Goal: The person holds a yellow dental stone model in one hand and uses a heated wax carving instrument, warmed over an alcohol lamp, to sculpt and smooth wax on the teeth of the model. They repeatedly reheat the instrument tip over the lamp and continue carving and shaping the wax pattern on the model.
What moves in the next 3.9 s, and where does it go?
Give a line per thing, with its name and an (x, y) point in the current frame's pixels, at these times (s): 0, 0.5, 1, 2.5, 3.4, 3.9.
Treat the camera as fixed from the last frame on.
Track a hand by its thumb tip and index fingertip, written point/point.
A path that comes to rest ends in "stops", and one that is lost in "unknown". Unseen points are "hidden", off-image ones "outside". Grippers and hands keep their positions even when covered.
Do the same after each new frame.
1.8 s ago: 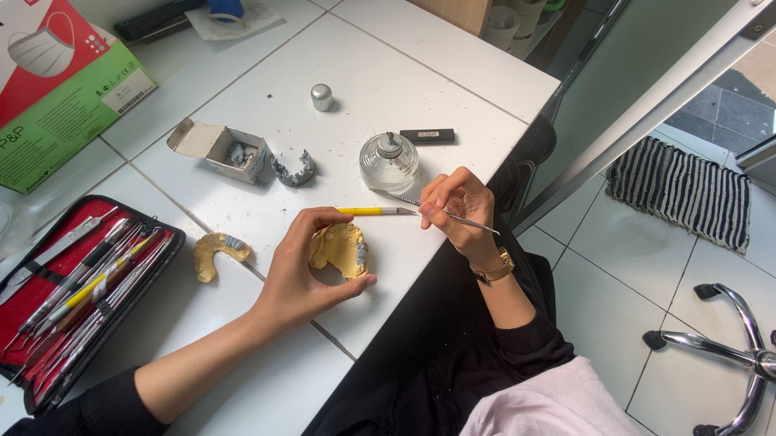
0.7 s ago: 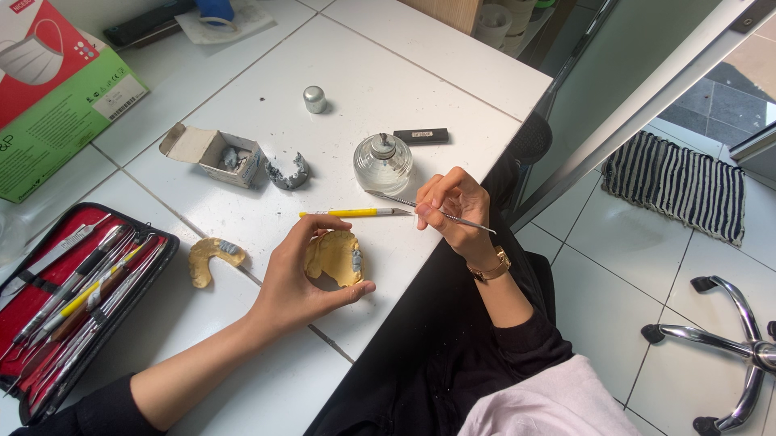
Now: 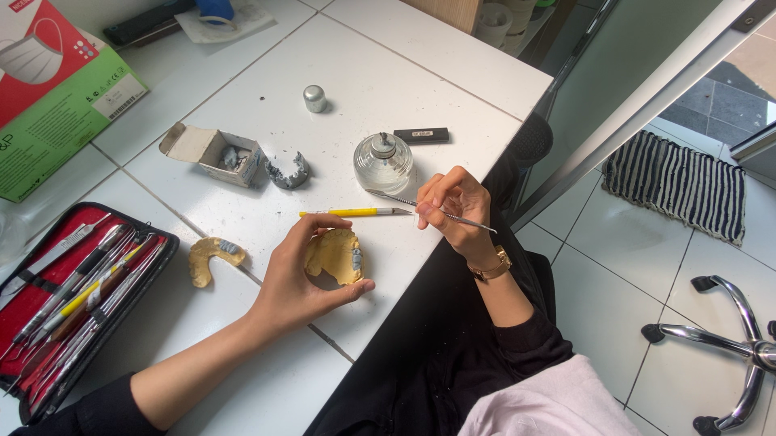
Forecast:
metal wax carving instrument: (434, 212) (433, 212) (435, 205) (434, 170) stops
right hand: (420, 208)/(437, 203) (420, 208)/(437, 203) (424, 201)/(442, 197) (427, 179)/(443, 173) stops

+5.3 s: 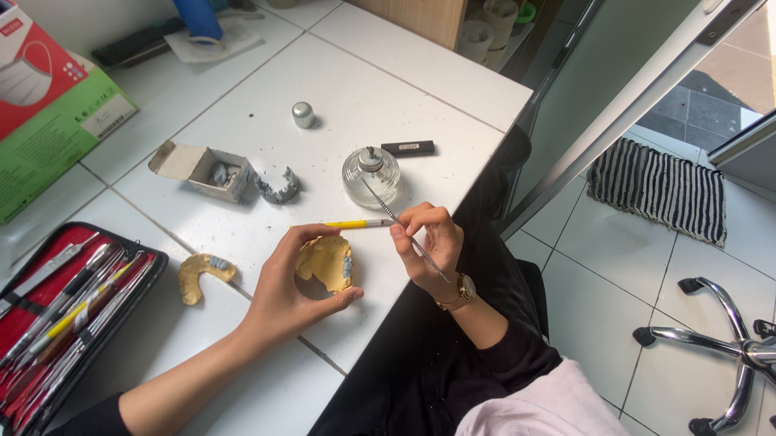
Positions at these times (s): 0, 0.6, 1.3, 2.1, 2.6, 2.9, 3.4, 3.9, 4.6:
yellow dental stone model with full palate: (325, 263) (324, 261) (329, 263) (330, 263) (332, 263) (339, 266) (342, 260) stops
metal wax carving instrument: (406, 231) (403, 235) (429, 181) (418, 188) (405, 260) (415, 278) (418, 275) (419, 278) (419, 281)
left hand: (359, 295)/(333, 233) (357, 294)/(332, 230) (360, 294)/(335, 231) (362, 298)/(336, 228) (356, 292)/(309, 239) (358, 294)/(325, 245) (358, 292)/(336, 232) (353, 289)/(344, 222) (352, 290)/(345, 219)
right hand: (394, 230)/(412, 226) (392, 231)/(408, 228) (427, 179)/(443, 177) (411, 193)/(431, 187) (393, 264)/(404, 252) (396, 273)/(408, 263) (394, 270)/(406, 263) (394, 274)/(409, 273) (393, 276)/(408, 276)

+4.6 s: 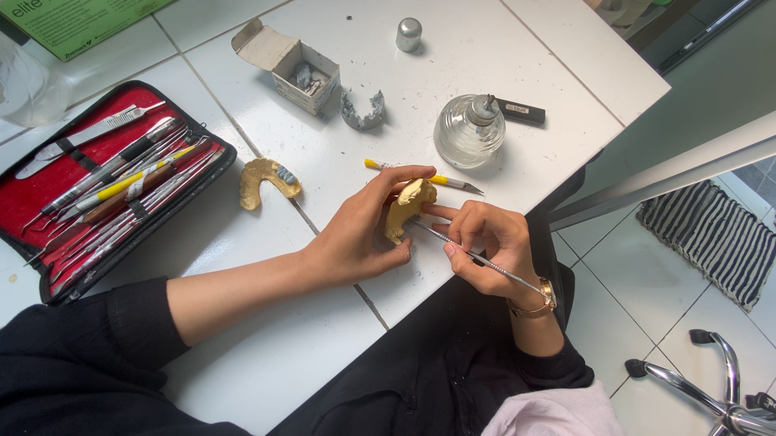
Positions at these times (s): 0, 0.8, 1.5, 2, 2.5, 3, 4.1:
metal wax carving instrument: (479, 258) (475, 257) (475, 259) (474, 261) (474, 259) (532, 167) (526, 154)
right hand: (451, 244)/(470, 249) (451, 244)/(468, 250) (451, 247)/(465, 253) (450, 248)/(465, 253) (448, 243)/(464, 249) (515, 146)/(535, 148) (528, 147)/(540, 156)

